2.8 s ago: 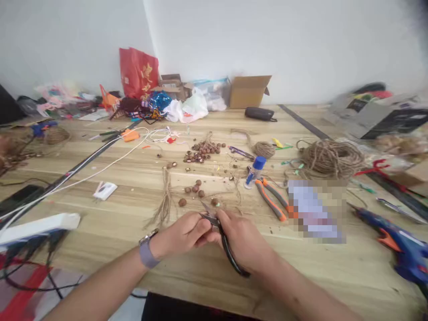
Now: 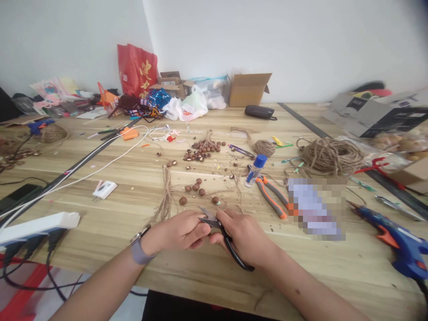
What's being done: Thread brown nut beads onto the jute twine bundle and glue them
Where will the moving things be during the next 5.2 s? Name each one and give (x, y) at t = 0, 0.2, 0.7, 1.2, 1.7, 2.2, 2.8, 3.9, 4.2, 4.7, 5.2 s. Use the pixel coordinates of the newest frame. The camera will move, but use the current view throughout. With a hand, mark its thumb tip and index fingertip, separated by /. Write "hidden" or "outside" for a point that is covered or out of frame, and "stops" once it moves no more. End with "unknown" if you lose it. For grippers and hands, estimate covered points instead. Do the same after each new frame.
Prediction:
left hand: (213, 227)/(205, 244) (214, 227)/(209, 247) (211, 212)/(208, 223) (212, 218)/(206, 227) (212, 220)/(206, 234) (209, 216)/(204, 229) (212, 219)/(202, 237) (207, 213)/(200, 230) (210, 214)/(200, 231) stops
right hand: (206, 235)/(218, 230) (208, 236)/(218, 230) (211, 225)/(217, 218) (201, 240)/(215, 220) (211, 230)/(217, 225) (202, 239)/(216, 219) (204, 233)/(215, 228) (207, 229)/(215, 227) (199, 241)/(215, 224) (206, 227)/(215, 226) (200, 238)/(215, 223)

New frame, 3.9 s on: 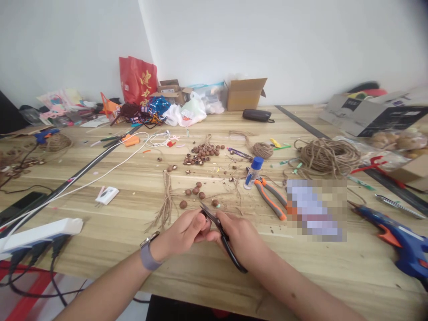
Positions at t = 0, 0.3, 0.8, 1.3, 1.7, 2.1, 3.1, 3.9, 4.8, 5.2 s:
black-handled scissors: (223, 235) (222, 235) (224, 236) (222, 236) (223, 238) (223, 239) (224, 239) (224, 237) (223, 235) (236, 223)
left hand: (206, 215)/(200, 232) (209, 216)/(200, 234) (207, 215)/(199, 233) (210, 216)/(201, 233) (209, 219)/(199, 236) (209, 220)/(198, 240) (210, 220)/(200, 237) (209, 217)/(200, 234) (210, 214)/(203, 232) (211, 209)/(214, 223)
right hand: (207, 232)/(215, 229) (199, 244)/(215, 227) (206, 230)/(215, 229) (200, 241)/(215, 225) (201, 245)/(214, 226) (202, 238)/(216, 228) (202, 236)/(214, 230) (208, 231)/(215, 228) (204, 229)/(215, 228) (209, 218)/(214, 211)

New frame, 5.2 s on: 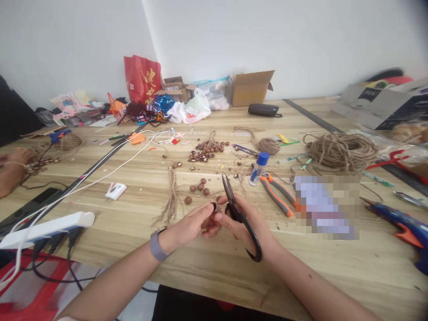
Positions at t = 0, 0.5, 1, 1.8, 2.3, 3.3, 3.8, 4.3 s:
black-handled scissors: (241, 218) (240, 217) (247, 208) (247, 208) (244, 208) (243, 215) stops
hollow brown nut shell: (214, 208) (216, 216) (215, 208) hidden hidden (235, 189) (233, 199) (231, 201)
left hand: (216, 204)/(218, 219) (219, 207)/(217, 225) (212, 211)/(223, 209) (194, 187)/(191, 193) (215, 198)/(215, 195) (223, 203)/(231, 197) (225, 196)/(225, 196) (229, 199)/(224, 198)
right hand: (214, 213)/(218, 207) (218, 212)/(219, 212) (238, 201)/(245, 201) (239, 201)/(250, 199) (245, 206)/(246, 199) (235, 193)/(237, 191) (230, 201)/(235, 198) (231, 203)/(232, 203)

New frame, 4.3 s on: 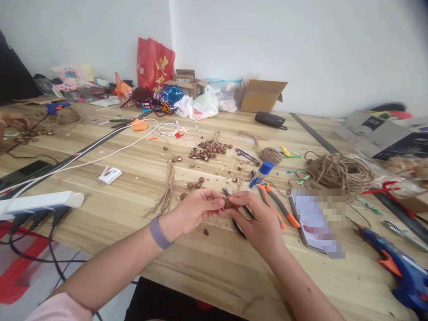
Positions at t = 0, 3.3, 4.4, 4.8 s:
black-handled scissors: (238, 221) (238, 221) (235, 208) (225, 217)
hollow brown nut shell: (230, 204) hidden (197, 192) (197, 195)
brown nut shell half: (225, 204) (216, 204) stops
brown nut with white kernel: (175, 160) (173, 159) (205, 182) (199, 184)
left hand: (228, 202)/(222, 200) (183, 153)/(181, 151) (204, 178)/(208, 185) (199, 180)/(201, 188)
right hand: (229, 206)/(231, 206) (235, 196)/(235, 201) (235, 209)/(228, 191) (226, 217)/(218, 199)

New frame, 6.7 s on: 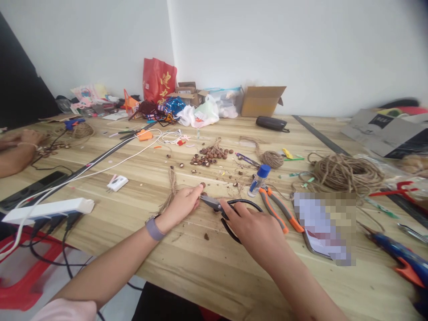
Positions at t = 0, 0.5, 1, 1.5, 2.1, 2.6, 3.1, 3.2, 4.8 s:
black-handled scissors: (229, 214) (222, 218) (227, 221) (223, 217) (225, 215) (224, 215) (221, 219) (221, 220) (219, 224)
left hand: (204, 184)/(195, 206) (201, 183)/(196, 201) (203, 182)/(199, 199) (197, 181)/(200, 191) (196, 180)/(204, 188) (198, 177)/(199, 190) (198, 178)/(199, 193) (199, 178)/(199, 194) unknown
right hand: (237, 218)/(222, 203) (226, 220)/(216, 203) (221, 218)/(212, 209) (223, 219)/(217, 206) (226, 217)/(219, 205) (222, 218)/(219, 204) (224, 222)/(219, 205) (223, 222)/(218, 206) (212, 221)/(214, 230)

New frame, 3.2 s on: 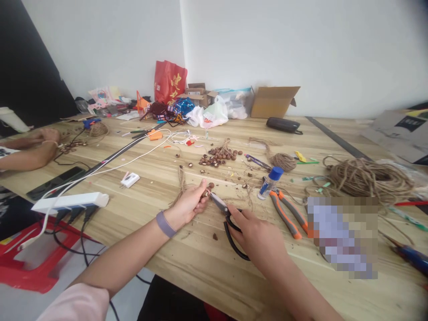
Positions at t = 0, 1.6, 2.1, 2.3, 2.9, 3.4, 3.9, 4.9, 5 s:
right hand: (232, 223)/(227, 207) (222, 222)/(223, 230) (230, 219)/(226, 208) (230, 219)/(226, 208) (230, 222)/(225, 211) (233, 226)/(229, 219) (226, 223)/(220, 215) (233, 219)/(228, 207) (233, 219)/(228, 206)

